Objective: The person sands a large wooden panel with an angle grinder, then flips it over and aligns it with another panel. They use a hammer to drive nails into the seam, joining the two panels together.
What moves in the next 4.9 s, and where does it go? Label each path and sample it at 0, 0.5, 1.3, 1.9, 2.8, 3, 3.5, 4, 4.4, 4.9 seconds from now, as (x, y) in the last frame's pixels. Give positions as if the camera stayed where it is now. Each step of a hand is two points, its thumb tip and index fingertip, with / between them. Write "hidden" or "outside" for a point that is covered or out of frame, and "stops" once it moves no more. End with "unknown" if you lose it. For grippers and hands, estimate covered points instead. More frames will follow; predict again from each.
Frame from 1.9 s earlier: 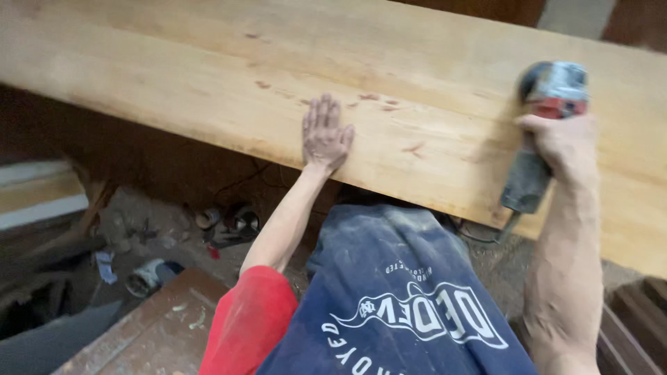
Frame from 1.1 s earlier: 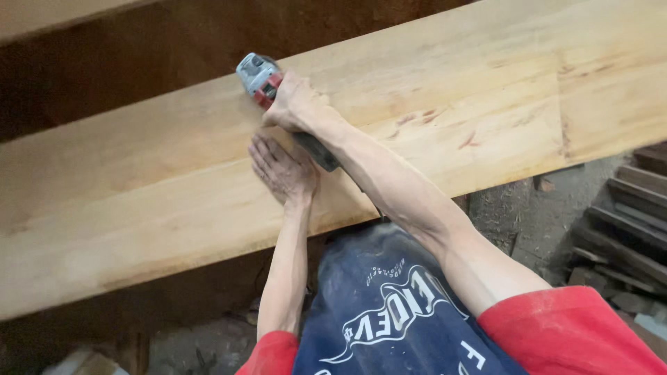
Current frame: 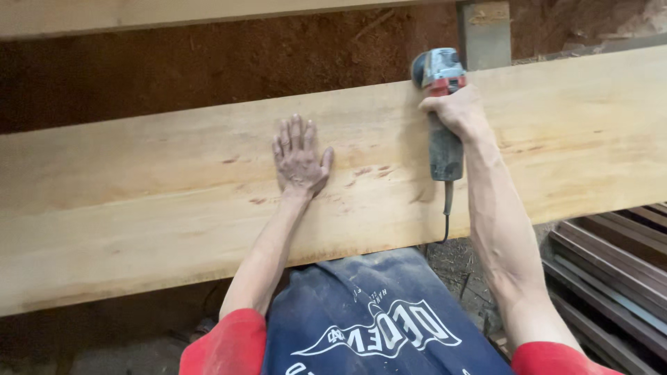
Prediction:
grey and red angle grinder: (444, 112) (246, 187) (456, 203) (319, 235) (508, 216) (465, 209) (224, 225) (282, 176) (372, 148) (102, 164)
left hand: (330, 152)/(308, 120) (221, 167)/(209, 147) (490, 182)/(486, 178) (326, 207)/(330, 198) (547, 202)/(551, 190) (499, 190)/(499, 177) (214, 195)/(204, 182) (220, 177)/(202, 156) (250, 182)/(227, 151) (148, 202)/(105, 194)
right hand: (425, 106)/(440, 97) (223, 182)/(233, 155) (443, 208)/(459, 182) (314, 240)/(317, 207) (498, 223)/(513, 203) (449, 214)/(452, 187) (201, 227)/(192, 204) (264, 183)/(288, 154) (352, 137)/(365, 128) (81, 176)/(106, 147)

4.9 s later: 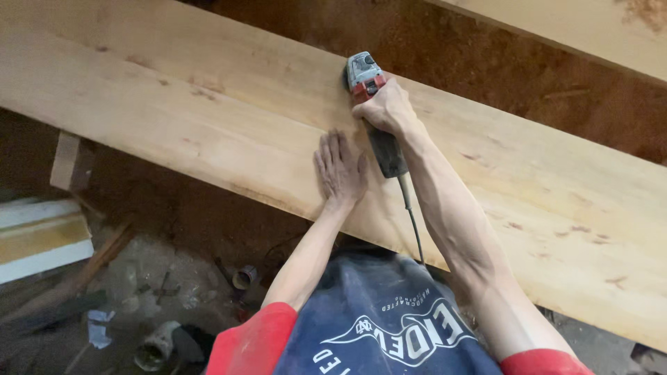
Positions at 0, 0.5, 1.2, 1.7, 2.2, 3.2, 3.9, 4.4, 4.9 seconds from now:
grey and red angle grinder: (375, 112) (493, 214) (297, 159) (151, 123) (325, 227) (436, 293) (191, 146) (85, 66) (51, 26)
left hand: (364, 158)/(340, 135) (353, 151)/(326, 130) (229, 139)/(206, 122) (110, 97)/(108, 83) (251, 156)/(256, 126) (277, 185)/(277, 148) (137, 105)/(113, 79) (64, 74)/(38, 53) (62, 70)/(43, 58)
right hand: (359, 115)/(382, 100) (472, 209)/(480, 191) (279, 165)/(298, 137) (136, 129)/(166, 107) (311, 214)/(345, 215) (427, 277)/(445, 281) (172, 139)/(196, 127) (69, 69)/(86, 62) (36, 32)/(42, 13)

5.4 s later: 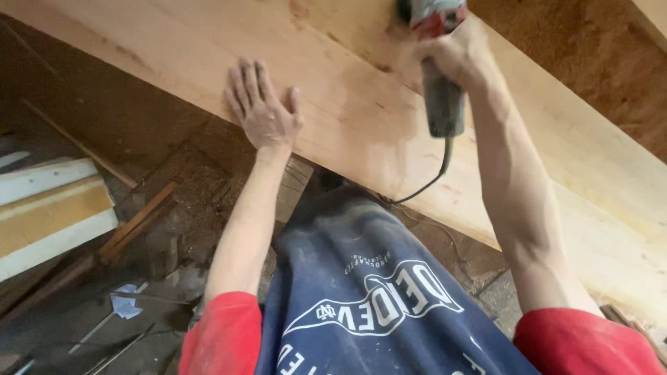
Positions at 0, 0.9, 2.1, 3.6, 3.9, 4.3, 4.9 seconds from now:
grey and red angle grinder: (440, 54) (287, 140) (139, 101) (202, 161) (97, 91) outside (187, 112)
left hand: (292, 80)/(253, 54) (158, 54)/(120, 21) (144, 85)/(154, 66) (244, 165)/(250, 160) (113, 84)/(133, 76) outside (147, 9)/outside
right hand: (419, 46)/(430, 24) (263, 137)/(276, 107) (150, 89)/(179, 81) (188, 156)/(220, 142) (88, 100)/(139, 78) outside/(66, 32) (173, 87)/(205, 82)

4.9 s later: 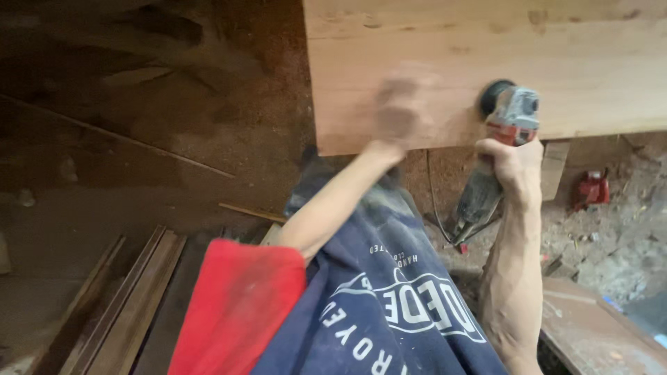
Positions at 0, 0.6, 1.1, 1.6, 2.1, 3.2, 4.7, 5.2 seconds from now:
grey and red angle grinder: (498, 156) (362, 52) (352, 30) (349, 26) (383, 56) (392, 74) (656, 78) (576, 175)
left hand: (422, 98)/(427, 76) (323, 78)/(317, 68) (323, 80)/(321, 70) (320, 77)/(322, 68) (324, 79)/(320, 77) (343, 87)/(319, 54) (453, 99)/(453, 56) (447, 95)/(452, 57)
right hand: (480, 144)/(492, 127) (340, 62)/(348, 38) (329, 43)/(335, 16) (327, 45)/(340, 27) (361, 63)/(376, 46) (372, 77)/(405, 57) (640, 67)/(649, 61) (571, 178)/(585, 153)

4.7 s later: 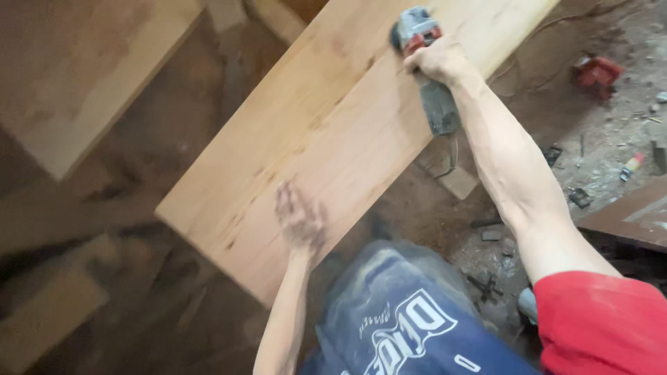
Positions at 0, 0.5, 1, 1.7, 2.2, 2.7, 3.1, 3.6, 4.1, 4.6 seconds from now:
grey and red angle grinder: (428, 68) (440, 177) (481, 64) (401, 79) outside (442, 18) (374, 35) (379, 49) (401, 56) (386, 63)
left hand: (318, 201)/(289, 184) (311, 204)/(289, 186) (314, 194)/(283, 179) (344, 157)/(309, 139) (394, 98)/(365, 68) (387, 96)/(357, 72) (375, 112)/(343, 98) (373, 104)/(337, 95) stops
right hand: (407, 77)/(415, 62) (431, 188)/(433, 155) (462, 71)/(465, 52) (389, 89)/(392, 75) outside (425, 31)/outside (362, 50)/(356, 34) (368, 63)/(358, 36) (390, 70)/(384, 55) (375, 77)/(375, 55)

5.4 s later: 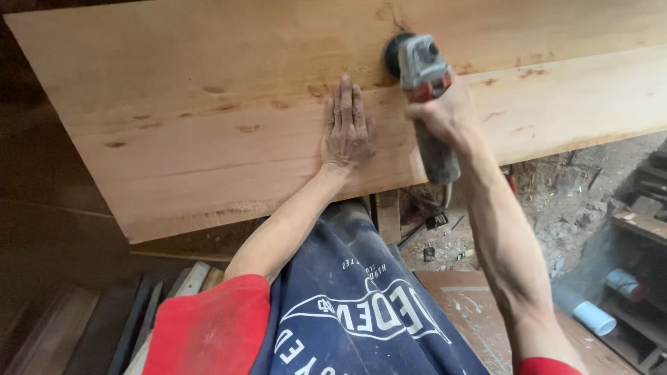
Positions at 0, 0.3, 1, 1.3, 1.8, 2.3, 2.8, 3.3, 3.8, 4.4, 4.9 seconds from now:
grey and red angle grinder: (429, 106) (436, 52) (438, 102) (481, 226) (530, 300) (595, 335) (591, 272) (558, 221) (500, 184) (484, 171) (556, 187)
left hand: (366, 122)/(352, 89) (377, 121)/(357, 87) (365, 119)/(358, 89) (380, 132)/(371, 99) (456, 294)/(450, 269) (503, 304)/(496, 292) (497, 236)/(478, 234) (483, 186)/(469, 190) (475, 185)/(466, 184) (460, 179)/(454, 177) (540, 188)/(531, 182)
right hand: (405, 120)/(413, 95) (409, 61)/(422, 33) (413, 94)/(435, 78) (485, 180)/(464, 166) (491, 245)/(472, 233) (547, 290)/(524, 262) (520, 233)/(507, 229) (486, 200)/(482, 200) (457, 174)/(456, 185) (437, 165)/(447, 170) (488, 190)/(482, 185)

